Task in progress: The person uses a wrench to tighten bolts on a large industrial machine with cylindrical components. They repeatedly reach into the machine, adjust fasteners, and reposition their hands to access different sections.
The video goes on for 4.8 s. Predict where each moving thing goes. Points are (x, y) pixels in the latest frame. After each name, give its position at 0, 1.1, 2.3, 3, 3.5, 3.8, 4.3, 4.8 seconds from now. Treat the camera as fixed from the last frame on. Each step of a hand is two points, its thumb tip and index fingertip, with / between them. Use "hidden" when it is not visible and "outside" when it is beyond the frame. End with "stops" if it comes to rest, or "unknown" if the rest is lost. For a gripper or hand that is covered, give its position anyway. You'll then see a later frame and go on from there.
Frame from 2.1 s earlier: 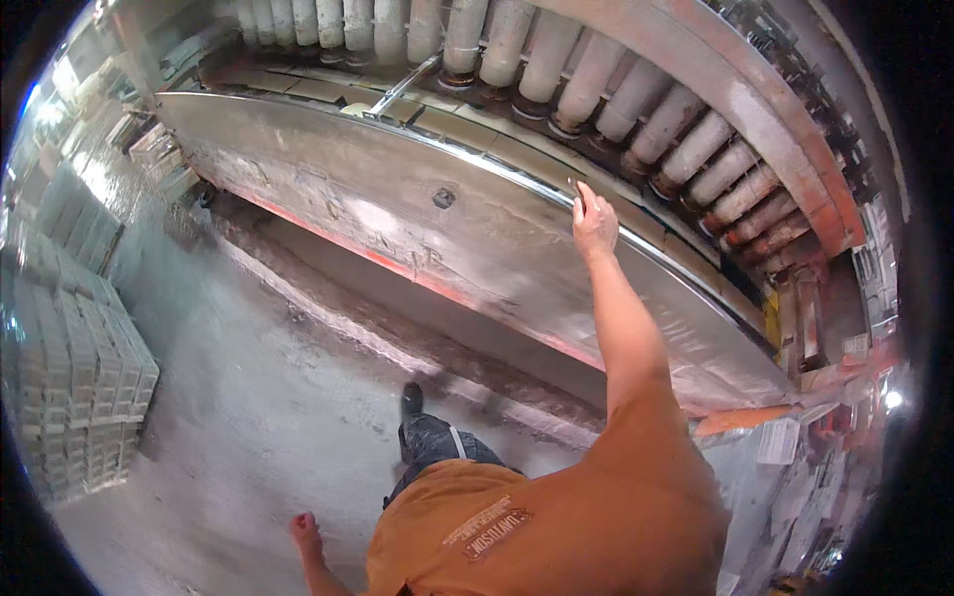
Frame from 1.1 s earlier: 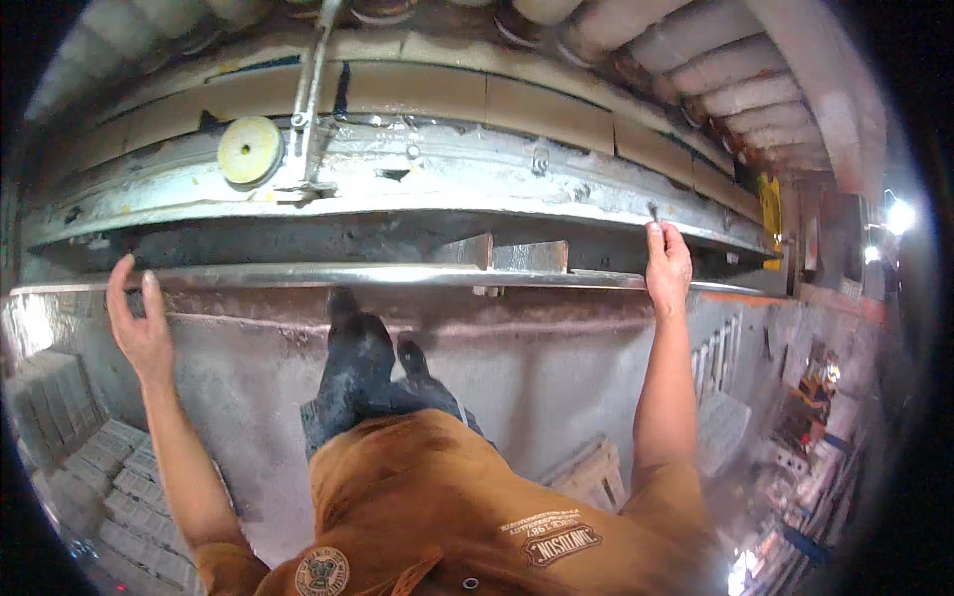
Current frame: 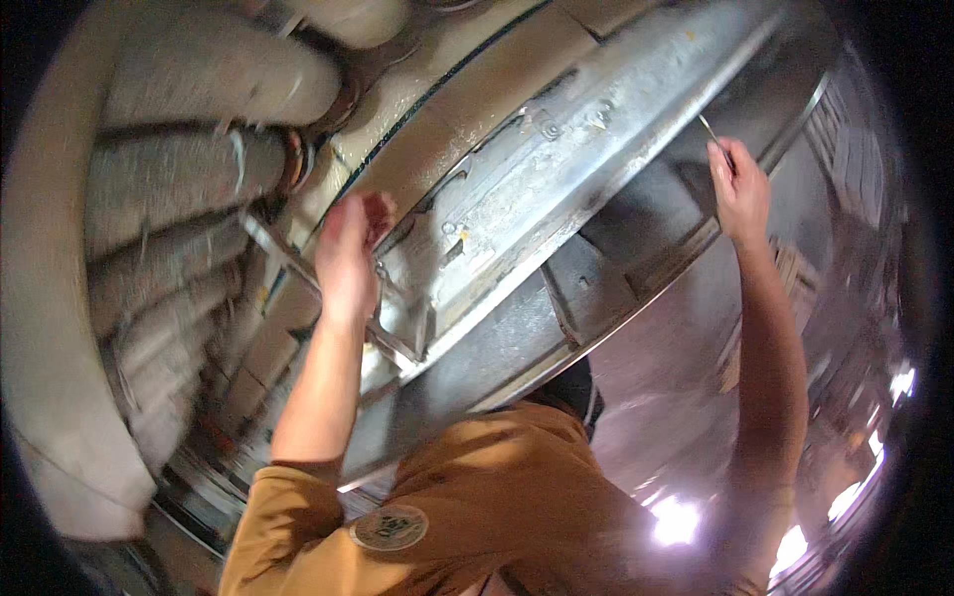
left hand: (345, 215)/(365, 206) (301, 121)/(308, 107) (314, 119)/(326, 111) (313, 110)/(327, 95) (314, 111)/(340, 106) (314, 103)/(332, 91) (321, 104)/(339, 93) (309, 119)/(331, 112)

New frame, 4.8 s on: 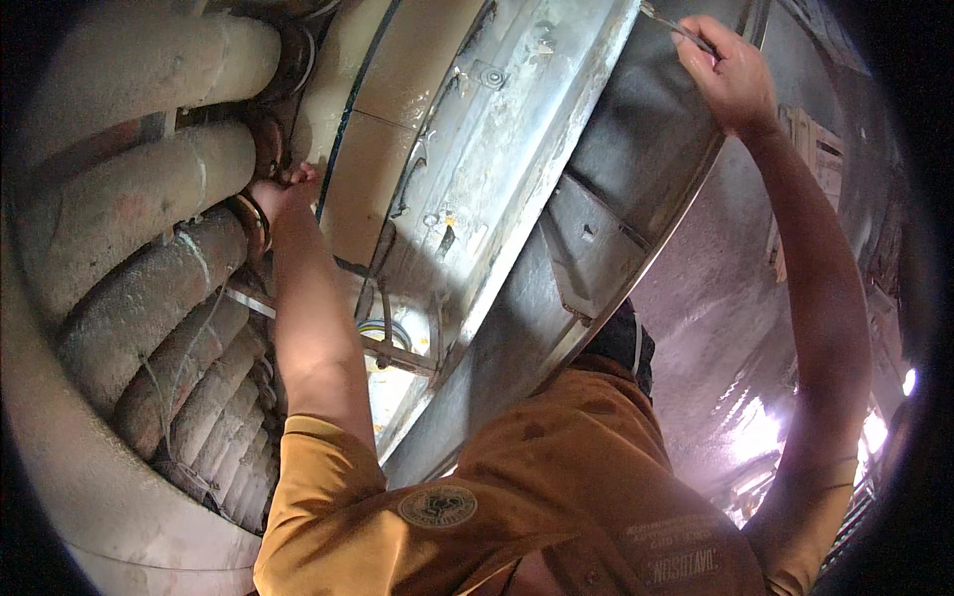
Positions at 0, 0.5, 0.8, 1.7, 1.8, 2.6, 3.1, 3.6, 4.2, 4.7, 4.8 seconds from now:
left hand: (259, 163)/(276, 146) (252, 157)/(261, 136) (253, 162)/(271, 147) (254, 156)/(277, 135) (253, 152)/(266, 127) (251, 154)/(260, 131) (255, 144)/(263, 125) (257, 158)/(272, 140) (246, 163)/(263, 127) stops
right hand: (681, 40)/(685, 32) (688, 46)/(695, 46) (688, 46)/(695, 45) (688, 45)/(694, 44) (686, 43)/(694, 43) (686, 45)/(688, 35) (686, 47)/(691, 39) (686, 45)/(692, 40) (684, 45)/(687, 36) (688, 45)/(697, 47) (688, 46)/(698, 46)

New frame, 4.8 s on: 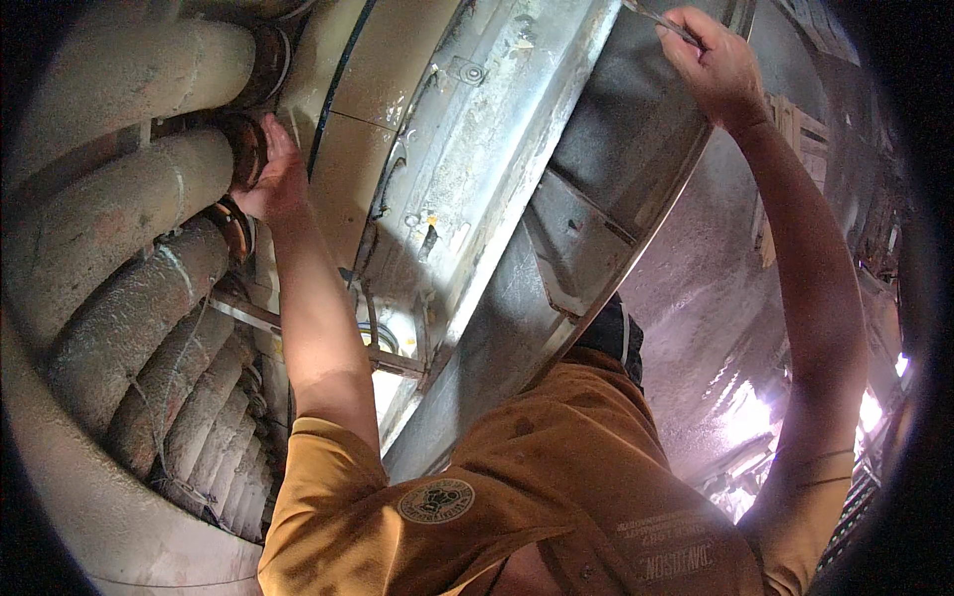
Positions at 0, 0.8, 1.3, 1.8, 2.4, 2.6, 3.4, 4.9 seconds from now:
small metal wrench: (662, 22) (662, 23) (658, 22) (297, 160) (276, 161) (271, 163) (269, 156) (276, 148)
left hand: (224, 174)/(238, 133) (233, 174)/(237, 147) (230, 166)/(247, 147) (251, 171)/(259, 156) (240, 165)/(254, 147) (242, 167)/(258, 150) (241, 170)/(250, 153) (230, 171)/(243, 150)
right hand: (669, 37)/(680, 37) (666, 35)/(669, 25) (669, 27)/(667, 21) (308, 168)/(315, 163) (282, 190)/(286, 180) (276, 187)/(280, 180) (288, 179)/(285, 170) (305, 166)/(297, 159)

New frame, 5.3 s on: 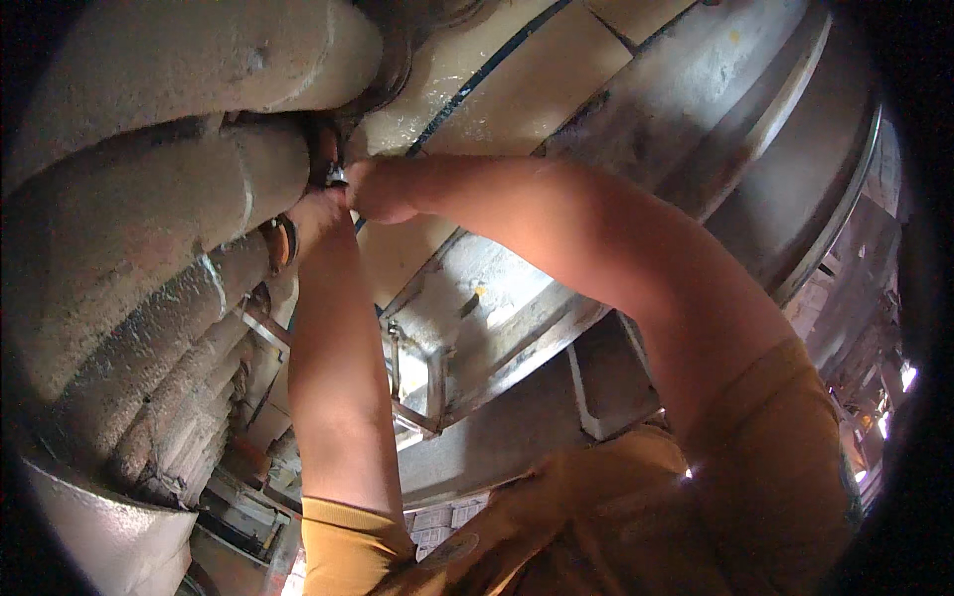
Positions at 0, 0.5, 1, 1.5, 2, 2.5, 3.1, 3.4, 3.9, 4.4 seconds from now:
rusty round spindle disc: (324, 152) (325, 158) (329, 158) (332, 143) (338, 144) stops
left hand: (283, 163)/(303, 146) (280, 166)/(297, 151) (285, 167)/(301, 152) (290, 163)/(303, 146) (314, 160)/(328, 145) (313, 172)/(320, 159) (311, 156)/(322, 147) (306, 160)/(319, 148) (324, 163)/(337, 151) (307, 163)/(323, 148)
right hand: (366, 199)/(367, 196) (381, 205)/(378, 200) (376, 176)/(371, 173) (387, 191)/(371, 184) (354, 199)/(352, 189) (348, 206)/(344, 195) (348, 166)/(362, 169) (362, 192)/(363, 185) (345, 182)/(349, 179) (351, 194)/(347, 181)

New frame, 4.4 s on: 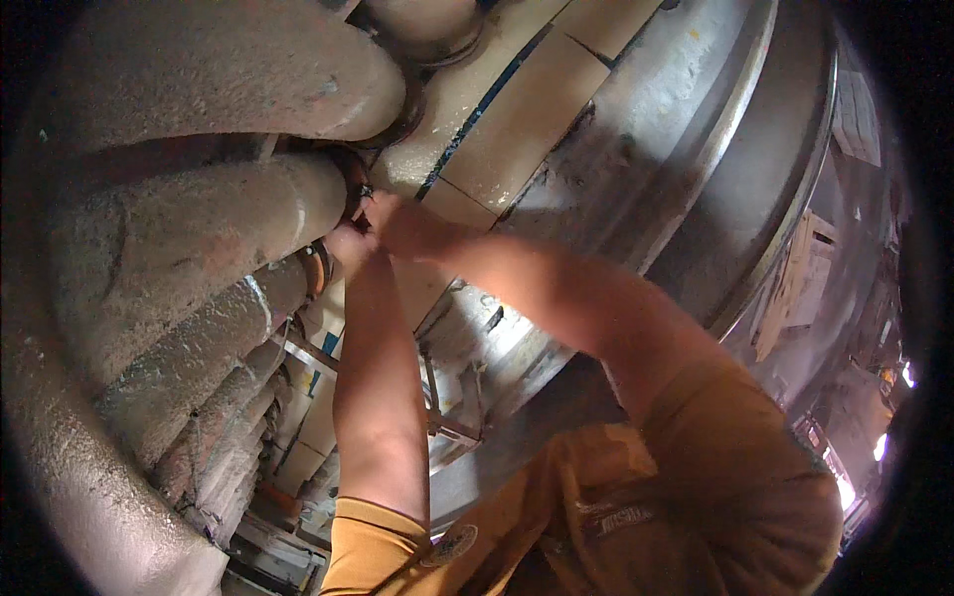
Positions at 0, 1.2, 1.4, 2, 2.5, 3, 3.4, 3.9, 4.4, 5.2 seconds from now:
left hand: (326, 203)/(339, 189) (333, 210)/(336, 198) (343, 201)/(341, 189) (323, 195)/(338, 179) (346, 206)/(342, 195) (324, 208)/(339, 192) stops
right hand: (373, 226)/(368, 215) (364, 213)/(365, 221) (365, 213)/(370, 218) (400, 217)/(390, 211) (359, 213)/(360, 214) (384, 197)/(387, 199) (392, 218)/(380, 224) (376, 221)/(371, 217) (391, 219)/(385, 218) (390, 191)/(390, 202)

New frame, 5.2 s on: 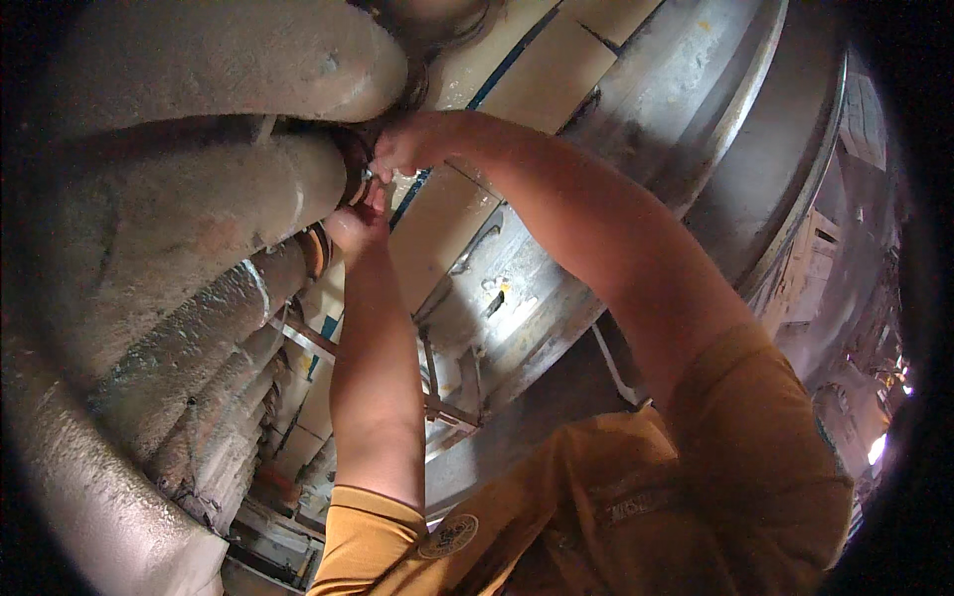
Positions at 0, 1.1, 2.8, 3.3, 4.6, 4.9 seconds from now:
right hand: (395, 172)/(394, 184) (398, 194)/(393, 191) (384, 180)/(380, 191) (383, 195)/(383, 199) (385, 184)/(379, 189) (398, 162)/(396, 172)

